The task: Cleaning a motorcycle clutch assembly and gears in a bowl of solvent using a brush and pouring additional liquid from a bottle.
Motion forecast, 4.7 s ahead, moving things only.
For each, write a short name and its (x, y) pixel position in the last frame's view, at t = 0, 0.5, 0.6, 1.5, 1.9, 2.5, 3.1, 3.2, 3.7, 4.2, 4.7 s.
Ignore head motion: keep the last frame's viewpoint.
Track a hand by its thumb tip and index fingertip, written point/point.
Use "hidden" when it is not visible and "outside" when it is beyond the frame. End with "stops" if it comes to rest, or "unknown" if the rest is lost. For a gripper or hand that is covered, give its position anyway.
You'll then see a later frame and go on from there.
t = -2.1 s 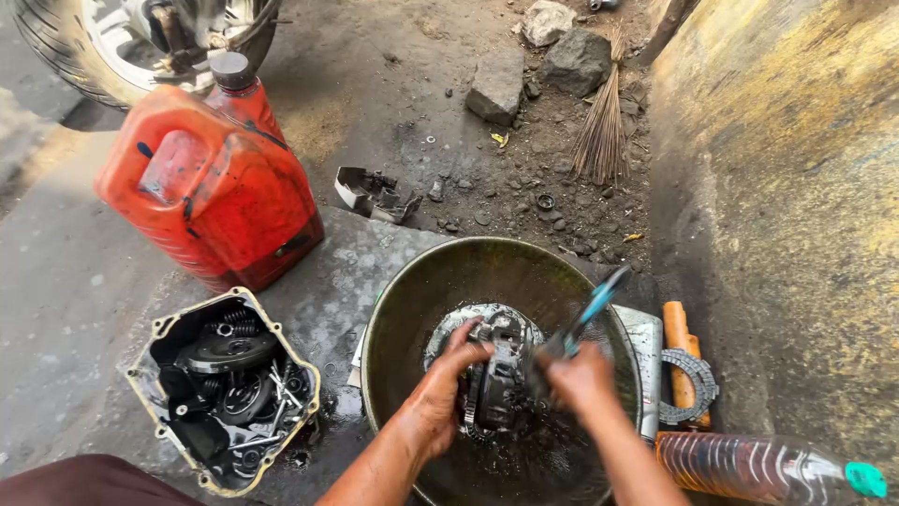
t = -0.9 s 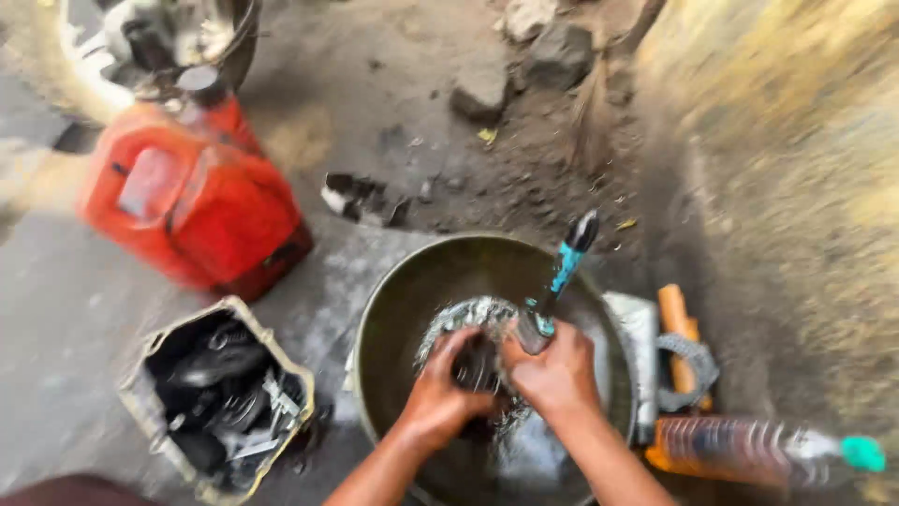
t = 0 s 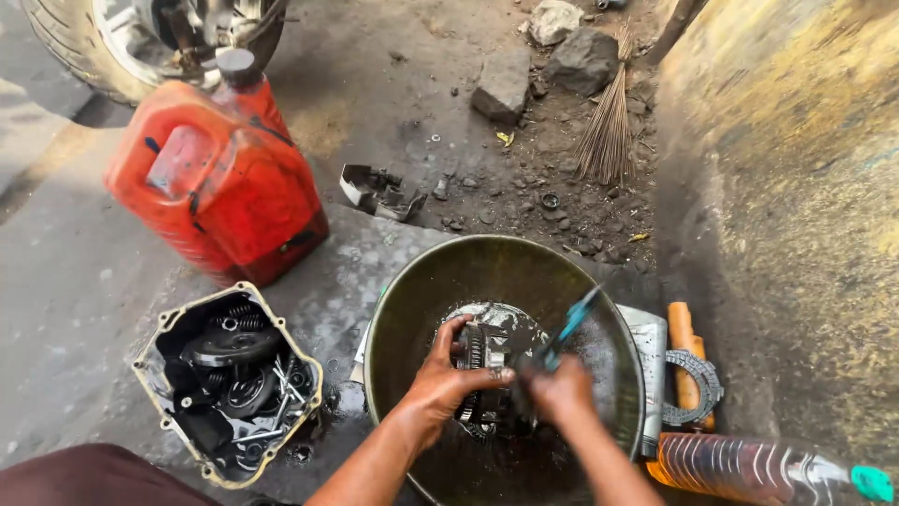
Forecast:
paintbrush with teal and black handle: (556, 342) (557, 306) (541, 306) (542, 336) (571, 325) (570, 305) (555, 292) (576, 290) (553, 335) (548, 308) (550, 319)
dark metal clutch basket with ring gear: (487, 377) (487, 375) (481, 360) (479, 374) (481, 367) (491, 370) (484, 363) (492, 358) (481, 381) (479, 366) (489, 369)
left hand: (507, 379)/(468, 316) (507, 416)/(482, 333) (505, 412)/(479, 331) (483, 349)/(461, 312) (460, 320)/(480, 321) (503, 408)/(490, 331) (488, 404)/(480, 324) (501, 392)/(484, 307) (478, 330)/(484, 325) (490, 403)/(475, 329) (503, 413)/(488, 332)
right hand: (525, 364)/(546, 370) (512, 341)/(520, 344) (504, 342)/(525, 345) (515, 361)/(544, 357) (535, 348)/(536, 348) (525, 335)/(533, 325) (515, 324)/(526, 315) (522, 320)/(525, 313) (530, 363)/(542, 361) (507, 342)/(520, 336) (509, 339)/(521, 329)

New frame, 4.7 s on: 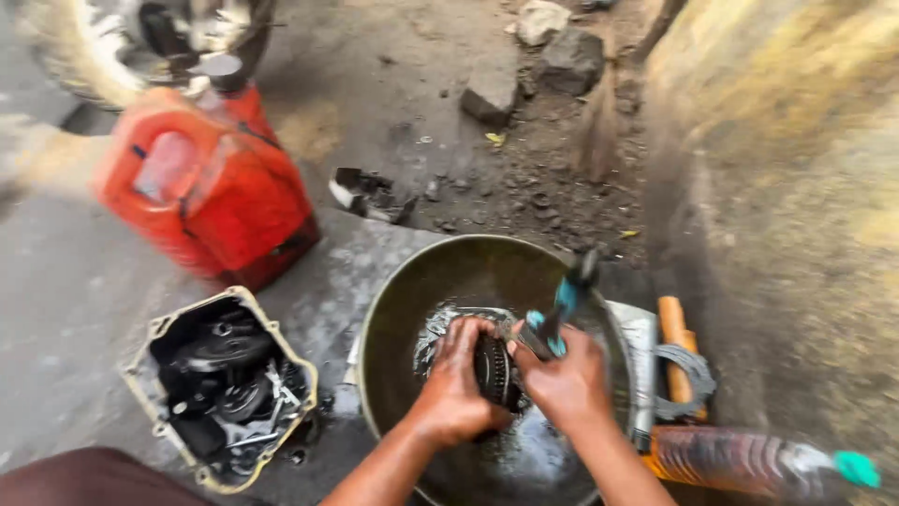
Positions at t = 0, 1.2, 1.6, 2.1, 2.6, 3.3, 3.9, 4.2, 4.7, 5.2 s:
paintbrush with teal and black handle: (552, 320) (547, 302) (559, 297) (554, 347) (545, 314) (539, 298) (554, 344) (586, 318) (549, 321) (557, 314)
dark metal clutch basket with ring gear: (492, 371) (493, 359) (495, 360) (493, 394) (488, 371) (479, 372) (492, 373) (481, 363) (495, 376) (490, 389)
left hand: (505, 415)/(490, 334) (508, 393)/(493, 321) (519, 413)/(508, 315) (491, 352)/(498, 338) (504, 413)/(484, 331) (496, 416)/(472, 331) (513, 395)/(477, 329) (500, 403)/(467, 307) (485, 411)/(494, 318) (477, 430)/(482, 329)
right hand: (511, 340)/(523, 330) (515, 331)/(525, 334) (516, 336)/(533, 322) (528, 380)/(545, 375) (500, 358)/(512, 351) (520, 336)/(533, 338) (540, 360)/(560, 354) (526, 355)/(534, 366) (515, 351)/(535, 343) (517, 342)/(560, 335)

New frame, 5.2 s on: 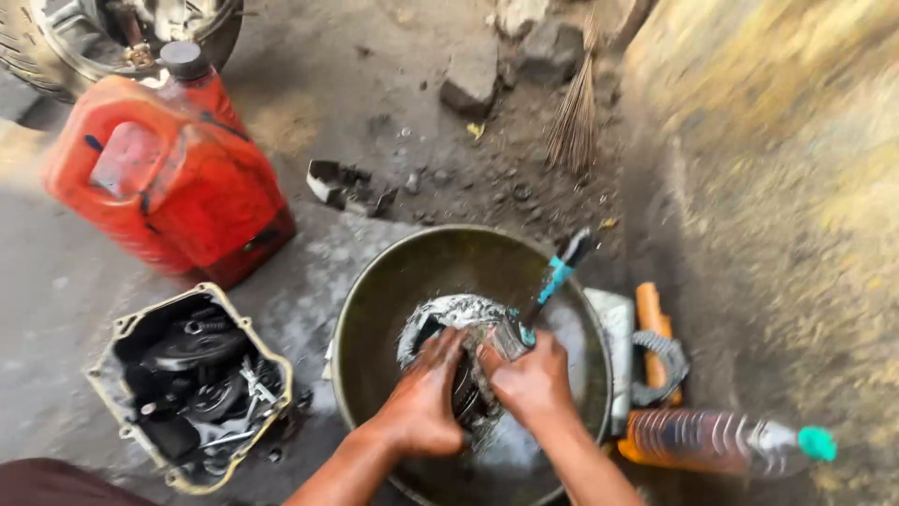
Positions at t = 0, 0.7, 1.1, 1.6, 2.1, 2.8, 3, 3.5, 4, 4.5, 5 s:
paintbrush with teal and black handle: (535, 308) (530, 298) (561, 288) (562, 318) (562, 321) (491, 318) (512, 323) (548, 312) (524, 356) (528, 358) (515, 346)
dark metal clutch basket with ring gear: (469, 387) (478, 379) (483, 380) (439, 318) (438, 331) (464, 405) (470, 398) (482, 370) (457, 312) (461, 347) (462, 367)
left hand: (457, 428)/(460, 326) (476, 426)/(464, 327) (461, 388)/(483, 353) (404, 300)/(411, 298) (421, 308)/(418, 263) (451, 338)/(455, 327) (458, 333)/(464, 339) (488, 324)/(497, 343) (445, 301)/(435, 299) (450, 323)/(440, 329) (454, 318)/(466, 330)
right hand: (496, 338)/(539, 328) (502, 334)/(512, 338) (518, 325)/(512, 310) (497, 332)/(487, 330) (502, 327)/(511, 326) (470, 368)/(484, 340) (474, 364)/(486, 335) (519, 321)/(506, 322) (508, 361)/(519, 362) (518, 346)/(523, 340) (463, 349)/(478, 328)

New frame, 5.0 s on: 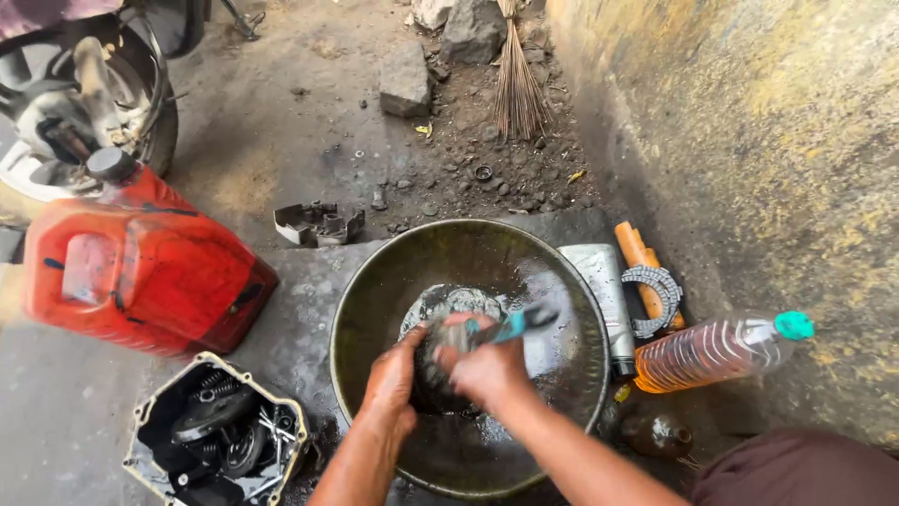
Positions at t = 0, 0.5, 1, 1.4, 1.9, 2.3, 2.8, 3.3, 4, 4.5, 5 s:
paintbrush with teal and black handle: (489, 333) (500, 319) (499, 309) (500, 313) (478, 322) (498, 305) (504, 310) (499, 293) (504, 307) (518, 325) (496, 296)
dark metal clutch basket with ring gear: (444, 368) (448, 376) (451, 375) (442, 368) (441, 385) (458, 389) (445, 370) (460, 378) (460, 386) (426, 359) (455, 380)
left hand: (421, 325)/(440, 333) (430, 333)/(455, 341) (422, 327)/(439, 336) (406, 314)/(420, 325) (415, 334)/(433, 344) (425, 336)/(441, 345) (410, 331)/(424, 330) (435, 320)/(445, 336) (435, 333)/(436, 349) (404, 322)/(418, 328) (435, 326)/(444, 340)
right hand: (439, 352)/(449, 327) (449, 346)/(458, 331) (468, 337)/(475, 330) (457, 346)/(466, 347) (455, 348)/(466, 345) (448, 341)/(456, 336) (491, 336)/(509, 327) (447, 330)/(470, 340) (458, 341)/(470, 353) (483, 348)/(513, 363) (461, 317)/(485, 325)

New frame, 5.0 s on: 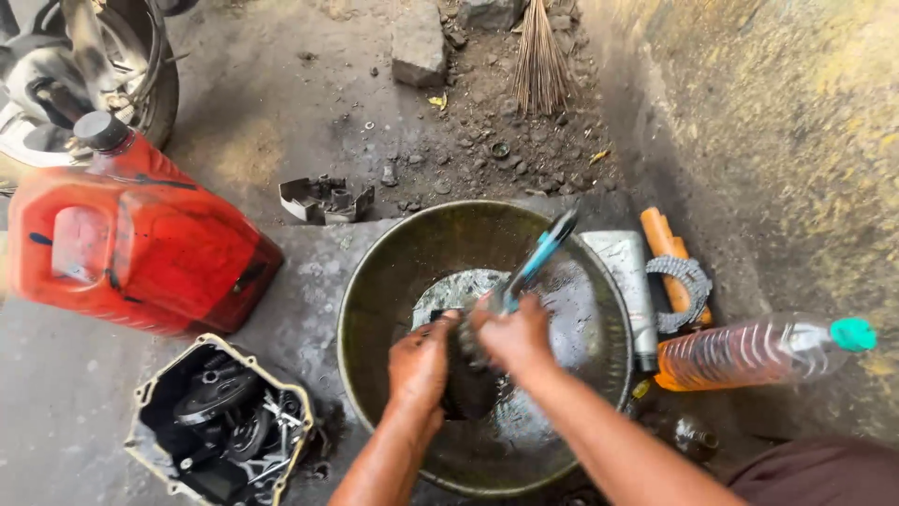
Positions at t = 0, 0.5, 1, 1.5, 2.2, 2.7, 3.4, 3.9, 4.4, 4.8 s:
paintbrush with teal and black handle: (515, 282) (524, 281) (523, 296) (520, 306) (528, 329) (500, 313) (483, 320) (505, 314) (501, 308) (522, 298)
dark metal clutch basket with ring gear: (469, 371) (471, 358) (471, 362) (470, 373) (443, 348) (444, 359) (439, 374) (449, 352) (447, 359) (466, 363)
left hand: (450, 314)/(458, 328) (449, 308)/(443, 311) (445, 304)/(459, 321) (450, 318)/(461, 338) (436, 302)/(429, 299) (422, 306)/(439, 320) (418, 322)/(437, 324) (433, 292)/(434, 298) (432, 303)/(442, 302) (450, 315)/(453, 315)
right hand: (478, 304)/(502, 313) (473, 312)/(484, 306) (478, 314)/(478, 310) (476, 329)/(483, 324) (518, 339)/(520, 324) (438, 333)/(446, 316) (435, 335)/(442, 319) (471, 338)/(473, 326) (471, 337)/(475, 311) (504, 297)/(521, 305)

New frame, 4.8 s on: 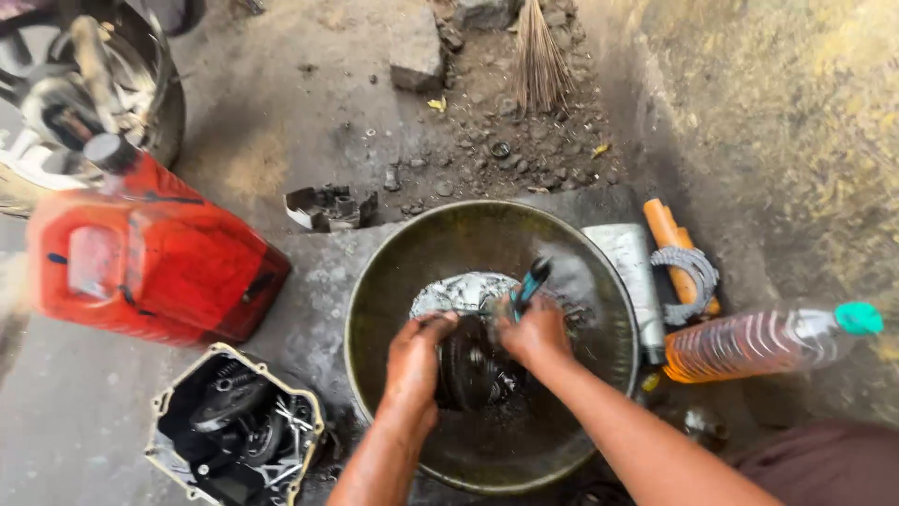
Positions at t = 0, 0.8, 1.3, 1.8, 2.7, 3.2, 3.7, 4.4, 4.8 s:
paintbrush with teal and black handle: (521, 298) (511, 288) (522, 317) (498, 302) (520, 284) (525, 284) (524, 275) (510, 293) (510, 304)
dark metal clutch basket with ring gear: (466, 364) (463, 366) (460, 359) (459, 356) (461, 350) (466, 355) (454, 347) (454, 363) (455, 365)
left hand: (449, 316)/(453, 316) (434, 307)/(450, 315) (424, 309)/(437, 322) (443, 300)/(422, 309) (468, 341)/(441, 299) (464, 309)/(439, 299) (471, 323)/(439, 298) (452, 316)/(432, 317) (446, 317)/(437, 321)
right hand: (503, 297)/(520, 305) (477, 316)/(482, 329) (480, 329)/(491, 319) (474, 315)/(485, 311) (498, 289)/(508, 295) (476, 308)/(496, 322) (484, 300)/(499, 317) (475, 318)/(497, 314) (475, 311)/(495, 310)

